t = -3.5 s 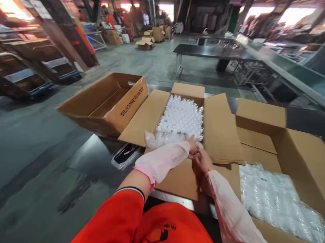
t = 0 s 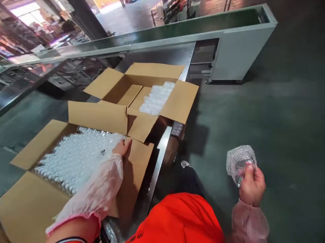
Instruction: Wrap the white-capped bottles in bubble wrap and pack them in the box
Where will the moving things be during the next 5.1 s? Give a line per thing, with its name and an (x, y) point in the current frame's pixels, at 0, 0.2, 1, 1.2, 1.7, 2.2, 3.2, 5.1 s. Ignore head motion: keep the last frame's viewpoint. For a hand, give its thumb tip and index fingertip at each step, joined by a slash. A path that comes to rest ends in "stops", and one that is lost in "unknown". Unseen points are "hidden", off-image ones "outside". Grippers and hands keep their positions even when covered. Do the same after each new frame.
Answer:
bubble wrap pouch: (240, 163) (240, 151) (156, 112) (145, 113) (110, 106) (99, 128) (98, 133) (122, 150)
left hand: (130, 139)/(125, 142) (131, 139)/(127, 142) (130, 135)/(122, 130) (131, 134)/(126, 136) (120, 136)/(122, 134) (86, 155)/(82, 157) (105, 149)/(108, 139) unknown
right hand: (247, 163)/(244, 162) (245, 149)/(241, 151) (150, 109)/(154, 108) (139, 110)/(143, 109) (112, 105)/(116, 101) (97, 136)/(98, 136) (104, 137)/(106, 139) (119, 170)/(118, 170)

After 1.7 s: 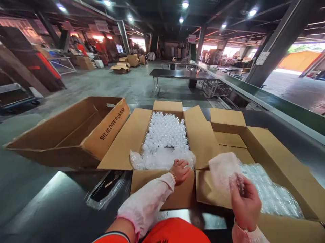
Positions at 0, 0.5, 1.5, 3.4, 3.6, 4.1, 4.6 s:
bubble wrap pouch: (225, 172) (191, 154) (188, 159) (180, 192) (180, 199) (207, 231) (201, 178)
white-capped bottle: hidden hidden (177, 175) hidden hidden hidden (204, 192)
left hand: (190, 172)/(190, 170) (164, 145)/(163, 142) (179, 180)/(187, 173) unknown
right hand: (230, 179)/(233, 175) (185, 158)/(184, 155) (188, 169)/(185, 166) (164, 208)/(163, 205) (161, 216)/(162, 206) outside/(212, 212) (215, 202)/(205, 182)

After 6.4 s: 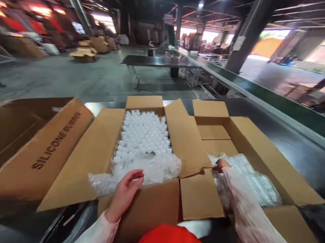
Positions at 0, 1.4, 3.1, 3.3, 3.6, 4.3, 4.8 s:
bubble wrap pouch: hidden (157, 150) (152, 168) (151, 171) (153, 173) (156, 177) (154, 178)
white-capped bottle: hidden hidden hidden hidden (110, 155) (142, 204) (142, 191)
left hand: (145, 176)/(144, 171) (141, 134)/(146, 135) (138, 163)/(134, 156) (133, 155)/(132, 158) (112, 158)/(114, 157) (141, 196)/(148, 198) (145, 188)/(148, 187)
right hand: (211, 161)/(215, 165) (167, 155)/(163, 152) (158, 168)/(159, 172) (159, 169)/(161, 173) (154, 178)/(155, 180) (150, 187)/(148, 183) (144, 202)/(138, 195)

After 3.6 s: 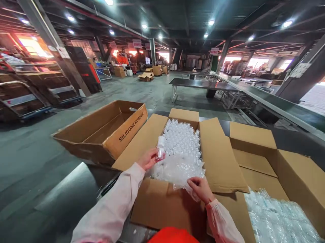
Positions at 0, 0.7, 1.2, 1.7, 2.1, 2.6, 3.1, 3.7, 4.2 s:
bubble wrap pouch: (187, 175) (190, 179) (189, 179) (189, 182) (183, 191) (185, 211) (197, 196) (267, 199) (254, 190)
white-capped bottle: (161, 148) (177, 196) (178, 186) (182, 184) (183, 191) (186, 194) (197, 196) (267, 199) (254, 190)
left hand: (162, 151)/(162, 151) (178, 188)/(181, 194) (181, 184)/(182, 185) (185, 184)/(188, 177) (172, 193)/(180, 167) (185, 196)/(188, 189) (185, 206)/(190, 197) (198, 192)/(193, 184) (182, 169)/(182, 165)
right hand: (188, 179)/(187, 184) (185, 185)/(182, 182) (180, 194)/(175, 186) (170, 206)/(167, 195) (192, 200)/(189, 190) (196, 199)/(194, 189) (207, 195)/(200, 194) (259, 201)/(261, 195) (255, 185)/(260, 187)

